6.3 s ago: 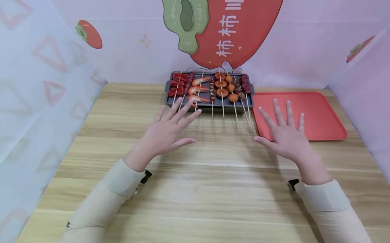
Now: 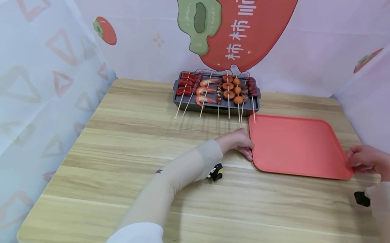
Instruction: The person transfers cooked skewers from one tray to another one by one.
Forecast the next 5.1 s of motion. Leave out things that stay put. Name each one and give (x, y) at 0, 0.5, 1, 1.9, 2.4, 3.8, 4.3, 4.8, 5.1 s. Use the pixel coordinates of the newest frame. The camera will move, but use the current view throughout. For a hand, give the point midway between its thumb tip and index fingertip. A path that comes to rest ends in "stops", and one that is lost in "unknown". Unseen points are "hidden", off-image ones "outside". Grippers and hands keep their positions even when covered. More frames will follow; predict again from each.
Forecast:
red plastic tray: (295, 146) (290, 150) (275, 149) (245, 149) (228, 149) (215, 148) stops
left hand: (251, 149) (243, 152) (228, 152) (196, 152) (180, 152) (165, 143) (168, 132) (170, 136) (169, 138)

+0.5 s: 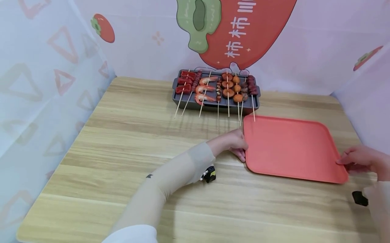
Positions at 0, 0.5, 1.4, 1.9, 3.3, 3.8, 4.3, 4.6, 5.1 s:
red plastic tray: (290, 148) (275, 148) (244, 147) (228, 147) (214, 147) stops
left hand: (243, 151) (227, 151) (195, 151) (179, 151) (164, 141) (167, 130) (169, 135) stops

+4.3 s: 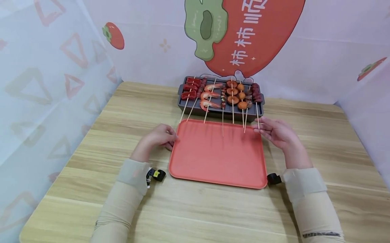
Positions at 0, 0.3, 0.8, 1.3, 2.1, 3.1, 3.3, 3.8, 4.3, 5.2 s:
red meat skewer: (257, 95) (257, 95) (257, 96) (256, 96) (256, 100) (265, 123) (262, 129) (260, 137) (255, 143) (247, 143)
right hand: (256, 119) (254, 119) (252, 120) (252, 122) (256, 131) (273, 164) (272, 170) (271, 180) (268, 183) (256, 178)

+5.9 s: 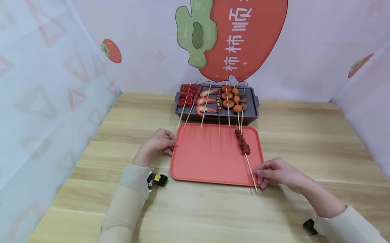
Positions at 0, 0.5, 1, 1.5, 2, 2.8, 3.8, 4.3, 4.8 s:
brown meat skewer: (244, 103) (244, 103) (244, 103) (244, 103) (243, 102) (247, 100) (253, 107) (255, 115) (253, 126)
right hand: (254, 174) (258, 140) (249, 124) (241, 122) (237, 122) (244, 120) (252, 129) (256, 140) (257, 154)

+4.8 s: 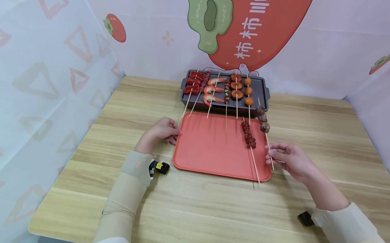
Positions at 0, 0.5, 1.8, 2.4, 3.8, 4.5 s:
brown meat skewer: (263, 122) (265, 132) (262, 139) stops
right hand: (265, 152) (268, 164) (269, 169) (269, 168) (261, 113) (245, 115)

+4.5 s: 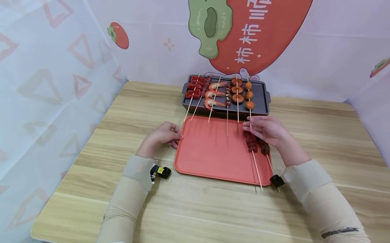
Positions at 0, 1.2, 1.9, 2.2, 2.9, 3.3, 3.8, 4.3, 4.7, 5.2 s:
orange ball skewer: (249, 96) (249, 97) (250, 97) (251, 97) (254, 104) (255, 112) (254, 120) (254, 130) (251, 134) (248, 139)
right hand: (246, 118) (247, 120) (249, 120) (251, 121) (257, 131) (260, 142) (261, 153) (264, 164) (263, 169) (261, 173)

